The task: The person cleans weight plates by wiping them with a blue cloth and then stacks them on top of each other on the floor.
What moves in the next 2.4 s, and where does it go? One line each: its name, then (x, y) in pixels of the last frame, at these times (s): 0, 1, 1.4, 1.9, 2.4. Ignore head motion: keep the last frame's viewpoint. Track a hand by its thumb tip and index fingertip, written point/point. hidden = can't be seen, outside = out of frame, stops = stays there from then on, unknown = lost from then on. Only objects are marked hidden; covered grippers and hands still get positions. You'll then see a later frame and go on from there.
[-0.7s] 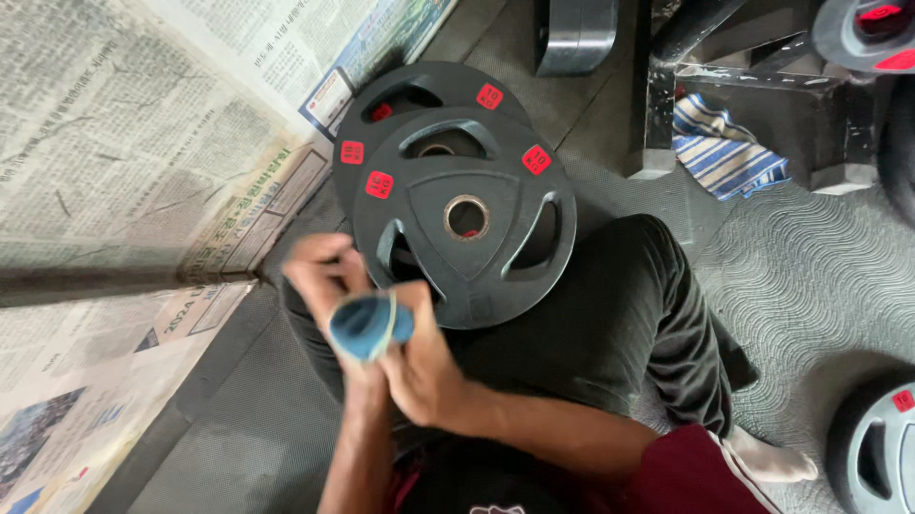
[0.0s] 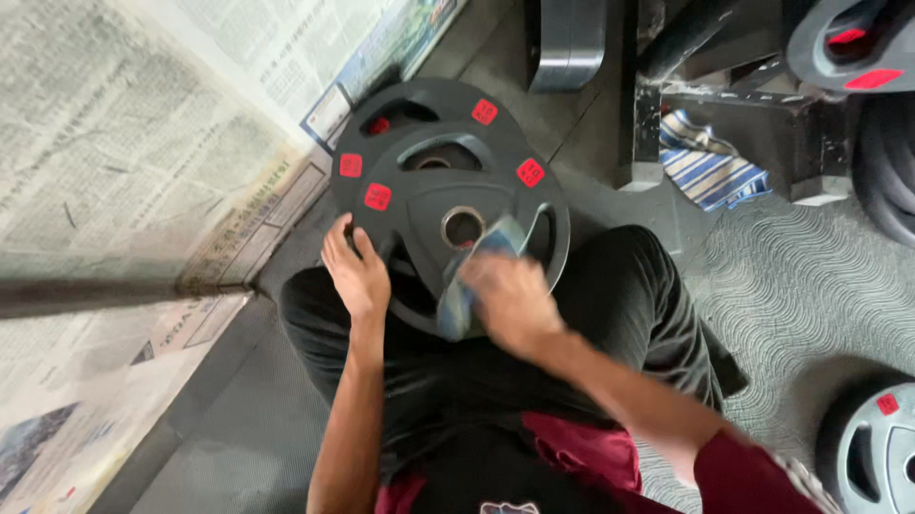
black weight plate with red labels: (462, 227) (462, 227) (472, 225) (472, 288) (455, 197)
blue cloth with pale trim: (478, 274) (515, 230) (510, 276) (522, 345) (653, 84)
left hand: (358, 228)/(350, 217) (393, 276)/(359, 235) (415, 327)/(417, 298) (432, 419)/(405, 397) (404, 202)/(339, 185)
right hand: (476, 291)/(470, 261) (530, 252)/(545, 238) (524, 323)/(528, 270) (576, 406)/(549, 338) (566, 170)/(635, 115)

